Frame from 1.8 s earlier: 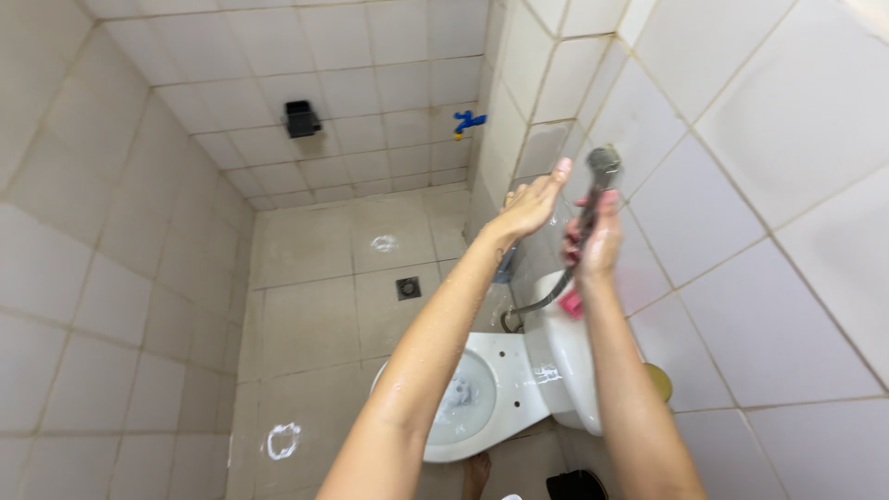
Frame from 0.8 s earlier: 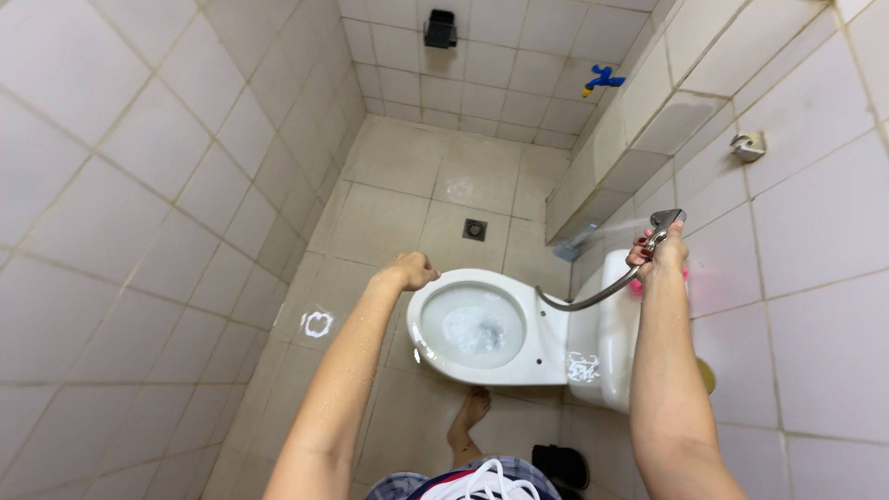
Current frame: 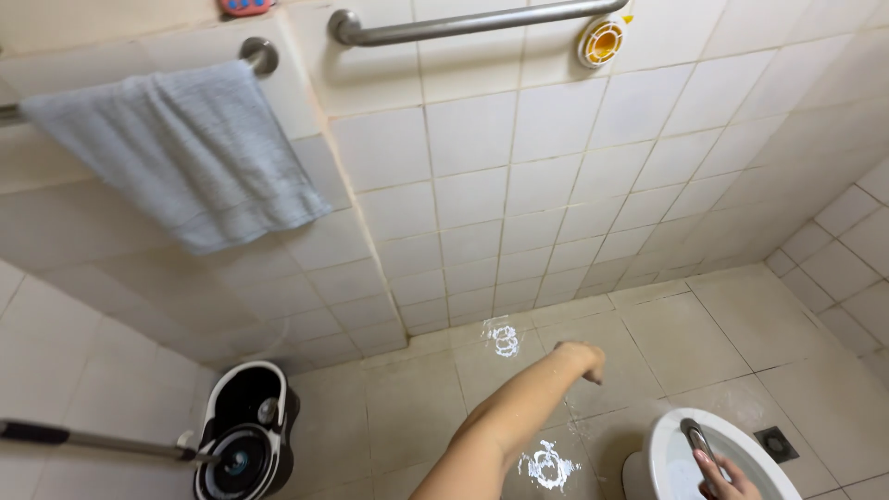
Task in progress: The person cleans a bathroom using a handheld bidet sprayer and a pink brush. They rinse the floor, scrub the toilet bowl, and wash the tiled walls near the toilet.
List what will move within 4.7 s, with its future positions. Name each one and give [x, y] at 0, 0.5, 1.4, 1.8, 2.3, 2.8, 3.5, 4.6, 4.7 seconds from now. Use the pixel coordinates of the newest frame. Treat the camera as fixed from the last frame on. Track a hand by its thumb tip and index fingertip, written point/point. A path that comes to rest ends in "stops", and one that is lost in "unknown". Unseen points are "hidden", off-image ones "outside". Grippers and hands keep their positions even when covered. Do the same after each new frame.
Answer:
metal handheld bidet sprayer: [702, 449] outside outside outside outside outside outside outside outside
left hand: [598, 382]/[590, 367] [595, 465]/[578, 447] outside outside [544, 499]/[537, 479] [532, 481]/[523, 462] [547, 496]/[540, 475] [525, 493]/[513, 472] [539, 498]/[528, 475]
right hand: [692, 439]/[691, 447] outside outside outside outside outside outside outside outside

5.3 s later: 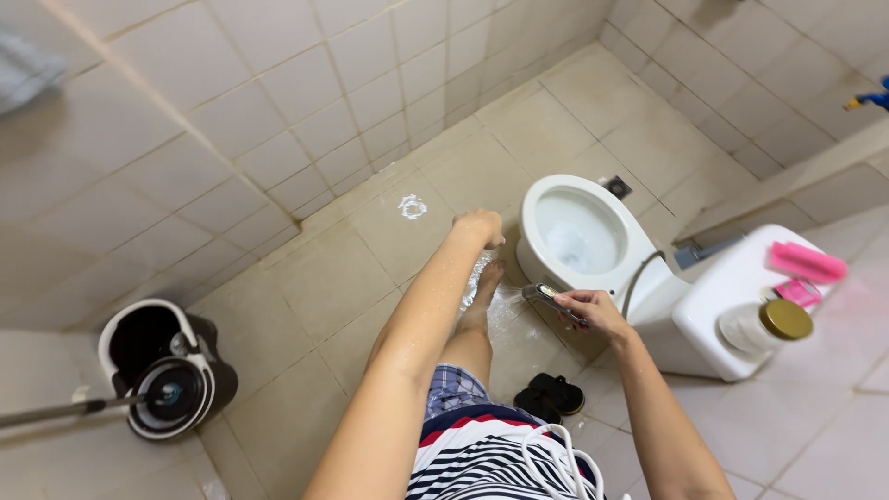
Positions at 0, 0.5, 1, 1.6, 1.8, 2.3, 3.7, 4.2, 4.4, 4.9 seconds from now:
metal handheld bidet sprayer: [549, 299] [530, 295] [508, 273] [754, 189] [729, 195] [690, 190] [628, 208] [607, 211] [597, 216] [587, 229]
left hand: [497, 243]/[489, 238] [487, 254]/[472, 246] [464, 249]/[449, 243] [457, 237]/[445, 226] [457, 236]/[445, 226] [458, 239]/[446, 229] [482, 240]/[470, 221] [468, 244]/[454, 225] [469, 246]/[457, 228] [458, 253]/[447, 240]
right hand: [559, 298]/[556, 302] [532, 309]/[536, 298] [511, 290]/[516, 275] [784, 204]/[740, 184] [757, 210]/[714, 193] [714, 198]/[675, 183] [654, 210]/[615, 207] [628, 214]/[597, 208] [615, 218]/[587, 214] [597, 240]/[583, 235]

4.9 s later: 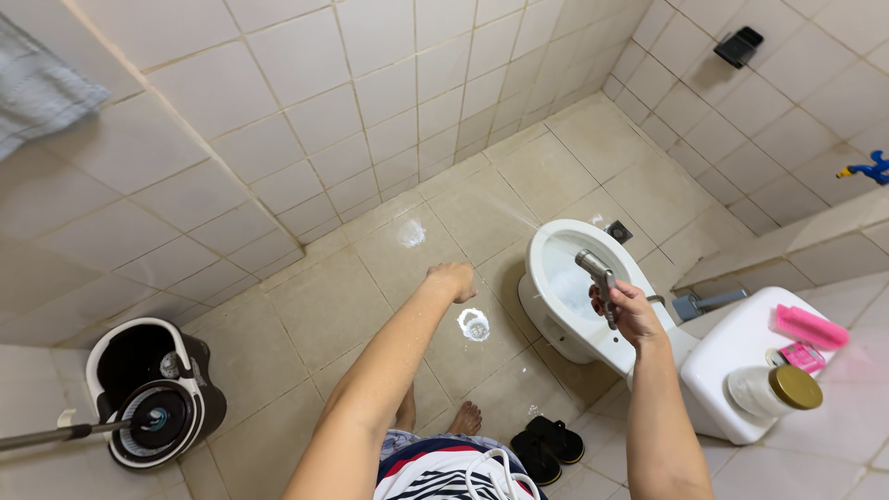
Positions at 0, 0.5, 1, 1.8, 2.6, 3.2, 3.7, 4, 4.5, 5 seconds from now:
metal handheld bidet sprayer: [601, 279] [549, 297] [522, 292] [532, 272] [611, 212] [728, 143] [883, 193] [878, 194] [676, 137] [695, 130]
left hand: [473, 294]/[462, 280] [473, 293]/[464, 274] [474, 283]/[462, 274] [480, 264]/[470, 239] [498, 234]/[488, 209] [564, 152]/[552, 135] [628, 169]/[623, 152] [643, 177]/[643, 165] [693, 135]/[699, 141] [701, 150]/[707, 158]
right hand: [612, 292]/[597, 285] [557, 313]/[553, 299] [530, 307]/[531, 295] [529, 287]/[537, 275] [597, 224]/[618, 214] [706, 144]/[726, 145] [856, 185]/[881, 200] [851, 188]/[877, 204] [684, 147]/[683, 146] [697, 139]/[693, 143]

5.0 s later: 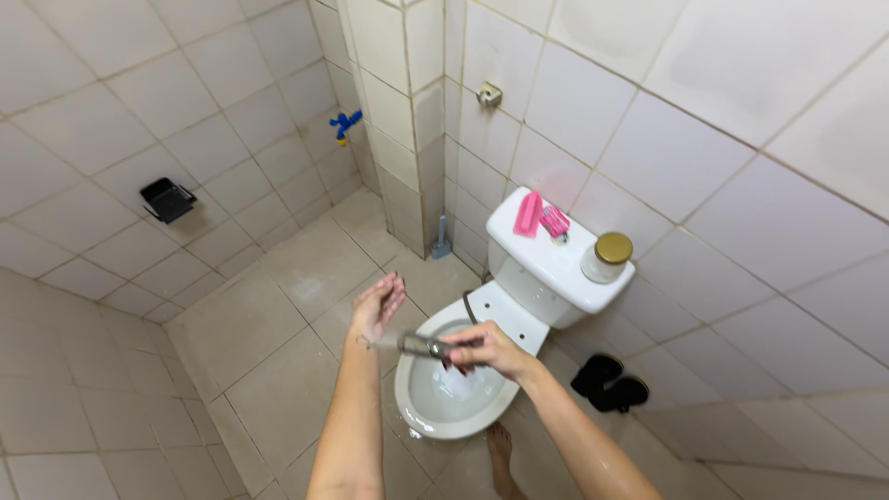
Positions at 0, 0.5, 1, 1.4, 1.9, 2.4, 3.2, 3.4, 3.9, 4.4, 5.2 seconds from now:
metal handheld bidet sprayer: [429, 347] [483, 243] [505, 226] [500, 215] [447, 186] [425, 127] [451, 78] [458, 72] [460, 55] [456, 57] [464, 44]
pink scrub brush: [528, 214] [528, 214] [528, 214] [528, 228] [467, 188] [461, 147] [495, 52] [490, 43] outside outside outside
left hand: [388, 284]/[393, 276] [484, 252]/[486, 257] [502, 221]/[497, 247] [497, 219]/[493, 238] [446, 182]/[450, 199] [419, 128]/[424, 150] [448, 98]/[448, 89] [450, 89]/[452, 76] [454, 69]/[455, 58] [451, 67]/[454, 58] [456, 56]/[459, 46]
right hand: [454, 357]/[438, 344] [481, 254]/[484, 254] [521, 189]/[516, 206] [522, 224]/[545, 215] [470, 167]/[468, 177] [459, 124]/[459, 128] [497, 57]/[491, 30] [490, 43]/[483, 15] outside outside outside

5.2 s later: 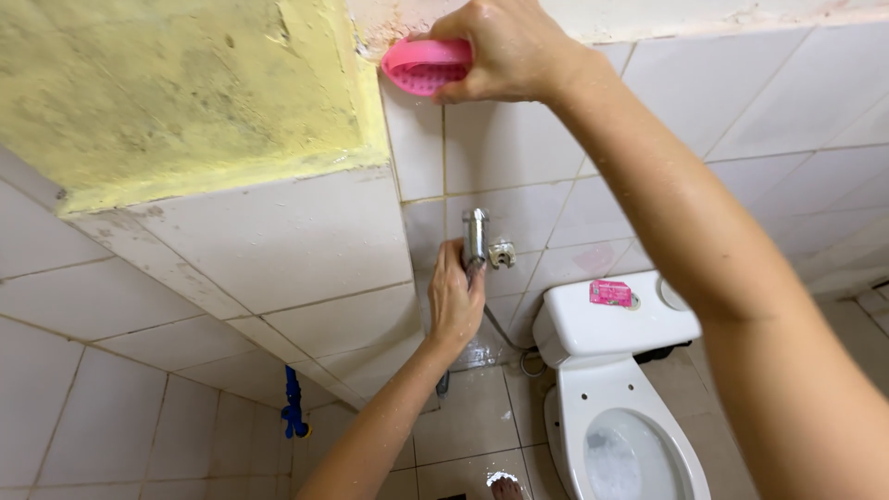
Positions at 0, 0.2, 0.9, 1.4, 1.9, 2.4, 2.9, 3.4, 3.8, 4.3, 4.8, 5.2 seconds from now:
metal handheld bidet sprayer: [475, 243] [466, 233] [516, 225] [475, 244] [474, 246] [484, 246] [503, 255] [554, 234] [599, 179] [604, 193] [590, 212] [583, 217]
pink scrub brush: [429, 65] [488, 59] [508, 56] [419, 66] [420, 66] [438, 86] [463, 67] [533, 57] [695, 26] [742, 37] [745, 26] [655, 45]
left hand: [481, 264]/[469, 249] [491, 261]/[474, 249] [537, 258]/[512, 234] [494, 268]/[475, 259] [499, 268]/[475, 257] [501, 267]/[480, 254] [516, 272]/[501, 258] [557, 261]/[541, 244] [611, 223]/[584, 200] [616, 231]/[590, 211] [606, 244]/[576, 229] [596, 243]/[569, 232]
right hand: [459, 98]/[458, 59] [487, 99]/[481, 53] [501, 87]/[501, 31] [430, 98]/[445, 66] [406, 81]/[411, 55] [417, 88]/[426, 52] [469, 85]/[465, 41] [527, 96]/[541, 42] [678, 67]/[711, 18] [723, 75]/[750, 27] [729, 67]/[757, 17] [659, 78]/[668, 26]

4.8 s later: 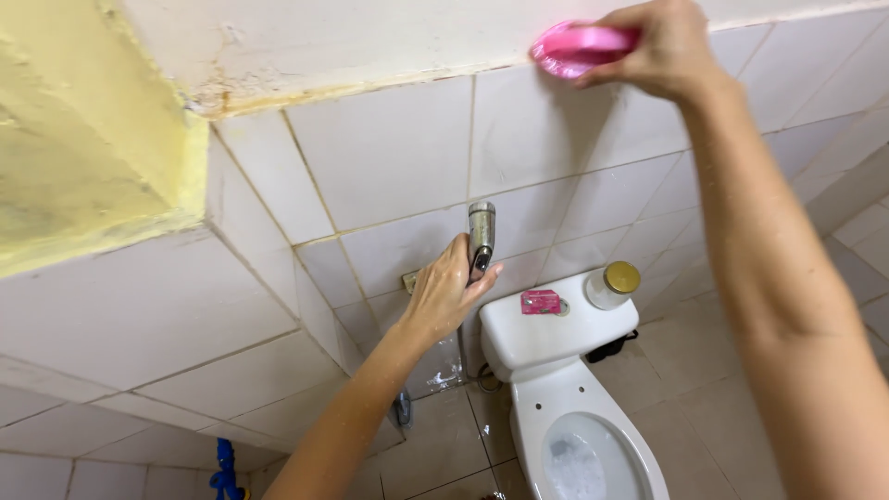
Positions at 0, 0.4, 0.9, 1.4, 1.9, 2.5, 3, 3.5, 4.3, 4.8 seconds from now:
metal handheld bidet sprayer: [481, 239] [477, 243] [446, 261] [430, 241] [450, 263] [559, 232] [566, 254] [543, 248] [383, 278] [382, 296]
pink scrub brush: [582, 50] [510, 74] [425, 79] [449, 131] [535, 107] [565, 125] [683, 155] [587, 101] [390, 217] [343, 167]
left hand: [500, 268]/[471, 256] [493, 267]/[468, 260] [465, 286]/[445, 278] [451, 266]/[433, 256] [466, 283]/[445, 278] [569, 272]/[541, 245] [579, 291]/[544, 267] [542, 286]/[524, 261] [392, 305]/[374, 282] [414, 335]/[384, 321]
right hand: [577, 87]/[592, 41] [522, 103]/[518, 55] [440, 116]/[437, 61] [467, 138]/[458, 115] [530, 138]/[531, 124] [564, 128]/[592, 116] [670, 145]/[695, 149] [565, 118]/[596, 107] [398, 219]/[371, 206] [359, 190]/[335, 172]

